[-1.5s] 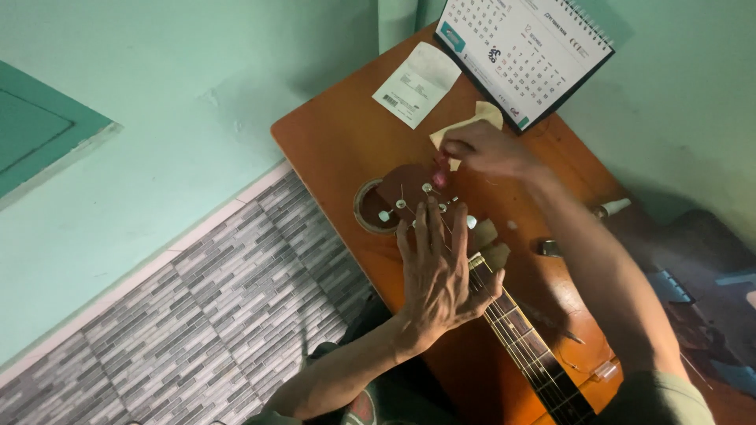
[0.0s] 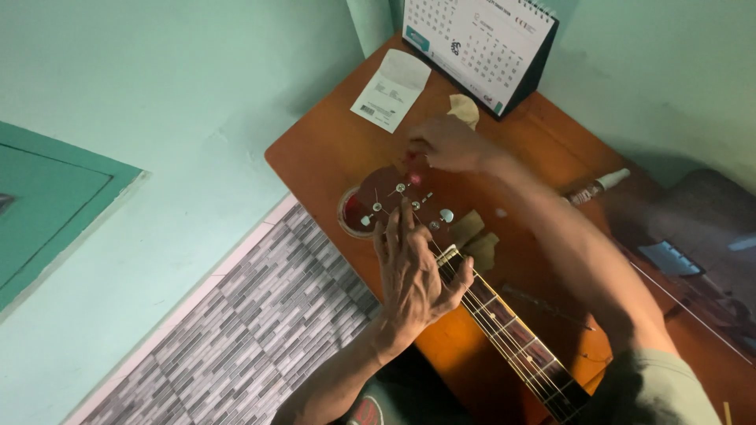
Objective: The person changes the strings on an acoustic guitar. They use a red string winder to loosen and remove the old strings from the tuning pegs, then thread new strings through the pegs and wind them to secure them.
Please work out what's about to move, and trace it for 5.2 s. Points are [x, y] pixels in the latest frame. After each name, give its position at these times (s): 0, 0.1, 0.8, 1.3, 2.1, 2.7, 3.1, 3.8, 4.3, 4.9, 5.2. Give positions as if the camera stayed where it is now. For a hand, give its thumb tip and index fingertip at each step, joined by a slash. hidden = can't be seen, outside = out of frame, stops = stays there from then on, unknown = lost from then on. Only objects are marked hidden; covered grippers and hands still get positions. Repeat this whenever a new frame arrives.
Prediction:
red string winder: [413, 169] [435, 172] [417, 163] [431, 176] [421, 168] [416, 171] [405, 156] [427, 165] [417, 178] [418, 172] [428, 178]
left hand: [475, 265]/[432, 237] [473, 265]/[431, 236] [473, 265]/[433, 240] [475, 266]/[433, 239] [491, 280]/[449, 216] [523, 331]/[500, 334] [525, 319]/[523, 318] [515, 345]/[521, 335] [485, 366]/[504, 308] [480, 368]/[488, 310] [473, 375]/[481, 310]
right hand: [411, 146]/[425, 156] [428, 162]/[442, 177] [417, 146]/[437, 157] [445, 168]/[457, 182] [434, 149]/[439, 162] [440, 160]/[441, 160] [441, 152]/[441, 154] [414, 174]/[421, 178] [402, 166]/[410, 169] [416, 165]/[411, 163] [420, 181]/[428, 175]

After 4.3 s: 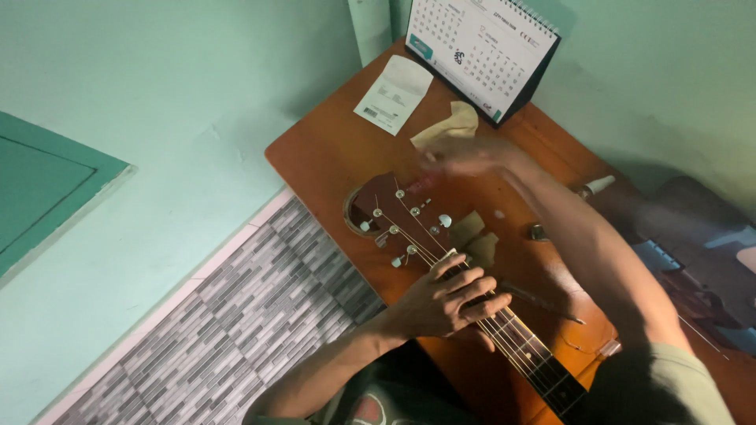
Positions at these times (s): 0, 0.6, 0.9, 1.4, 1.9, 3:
red string winder: [423, 177] [420, 173] [430, 179] [414, 169] [476, 166] [585, 322]
left hand: [493, 355]/[510, 299] [492, 354]/[497, 301] [485, 361]/[491, 300] [498, 358]/[498, 301] [506, 356]/[514, 295] outside
right hand: [412, 165]/[416, 169] [419, 166]/[414, 165] [423, 181]/[430, 177] [408, 166]/[413, 167] [473, 159]/[469, 159] outside

